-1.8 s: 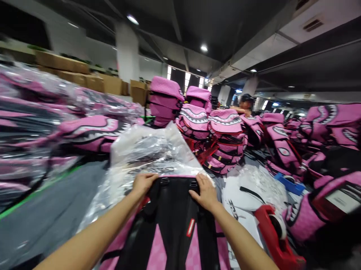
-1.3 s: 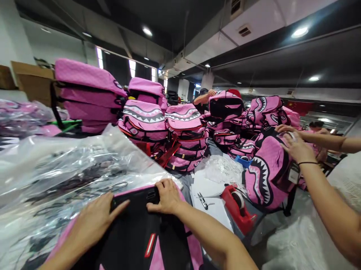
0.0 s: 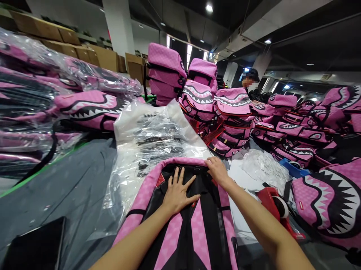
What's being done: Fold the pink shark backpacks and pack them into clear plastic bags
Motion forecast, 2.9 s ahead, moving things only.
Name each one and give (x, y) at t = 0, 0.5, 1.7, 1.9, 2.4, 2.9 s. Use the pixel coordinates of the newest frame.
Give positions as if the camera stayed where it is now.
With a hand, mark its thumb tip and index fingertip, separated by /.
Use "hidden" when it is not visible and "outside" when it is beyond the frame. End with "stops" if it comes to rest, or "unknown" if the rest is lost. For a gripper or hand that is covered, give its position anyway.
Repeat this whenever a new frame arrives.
pink shark backpack with black straps: (180, 225) (181, 219) (181, 216) (177, 217) (174, 213) (177, 219)
left hand: (199, 194)/(195, 176) (199, 192)/(198, 174) (195, 174)/(195, 168) (189, 169)/(192, 169) (193, 242)/(189, 252) (187, 217)/(191, 198)
right hand: (207, 172)/(203, 165) (199, 168)/(199, 164) (179, 184)/(179, 171) (186, 219)/(186, 209) (189, 202)/(186, 198) outside/(177, 266)

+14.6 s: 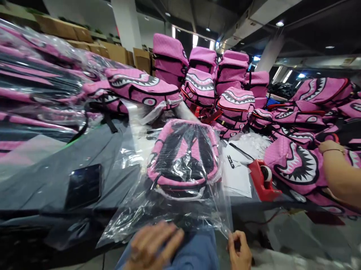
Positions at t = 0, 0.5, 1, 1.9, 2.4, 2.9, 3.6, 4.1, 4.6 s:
pink shark backpack with black straps: (185, 155) (185, 155) (185, 155) (185, 155) (185, 155) (185, 155) (182, 155) (181, 157) (177, 156)
clear plastic bag: (178, 180) (176, 174) (179, 181) (173, 185) (175, 177) (176, 170) (182, 165) (182, 163) (178, 162)
right hand: (230, 234)/(231, 241) (245, 229)/(249, 243) (244, 214)/(238, 215) (241, 211)/(241, 205) (247, 227)/(242, 226) (239, 190)/(236, 193) (242, 190)/(239, 193) (265, 191)/(264, 195) (274, 185)/(277, 193)

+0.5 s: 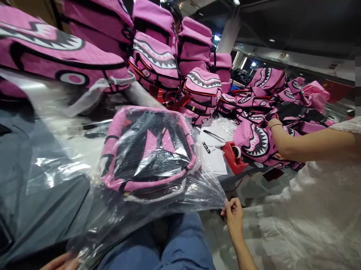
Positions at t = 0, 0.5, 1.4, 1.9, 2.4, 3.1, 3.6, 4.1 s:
clear plastic bag: (148, 173) (154, 179) (147, 184) (148, 175) (148, 168) (155, 161) (154, 159) (149, 159)
right hand: (225, 200)/(229, 208) (223, 189)/(218, 191) (221, 187)/(219, 182) (227, 198)/(222, 198) (218, 171)/(214, 174) (220, 170)/(217, 174) (237, 166)/(236, 169) (242, 160)/(244, 165)

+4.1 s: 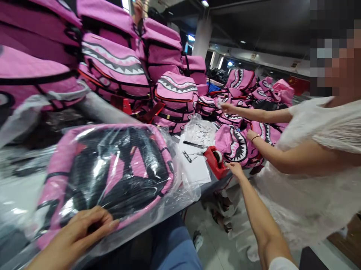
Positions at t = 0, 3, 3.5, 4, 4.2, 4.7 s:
pink shark backpack with black straps: (110, 176) hidden hidden (113, 175) (120, 175) (118, 175)
right hand: (225, 162)/(227, 167) (229, 175)/(234, 180) (230, 174)/(234, 180) (218, 188)/(217, 196) (186, 230)/(190, 223) (151, 202)/(155, 200)

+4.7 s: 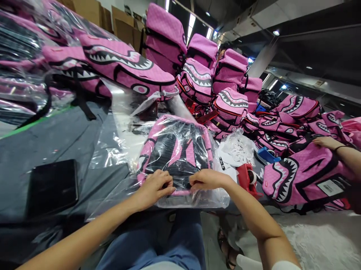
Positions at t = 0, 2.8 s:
left hand: (176, 188)/(167, 192) (145, 184)/(146, 183)
right hand: (192, 189)/(196, 190) (251, 195)/(250, 208)

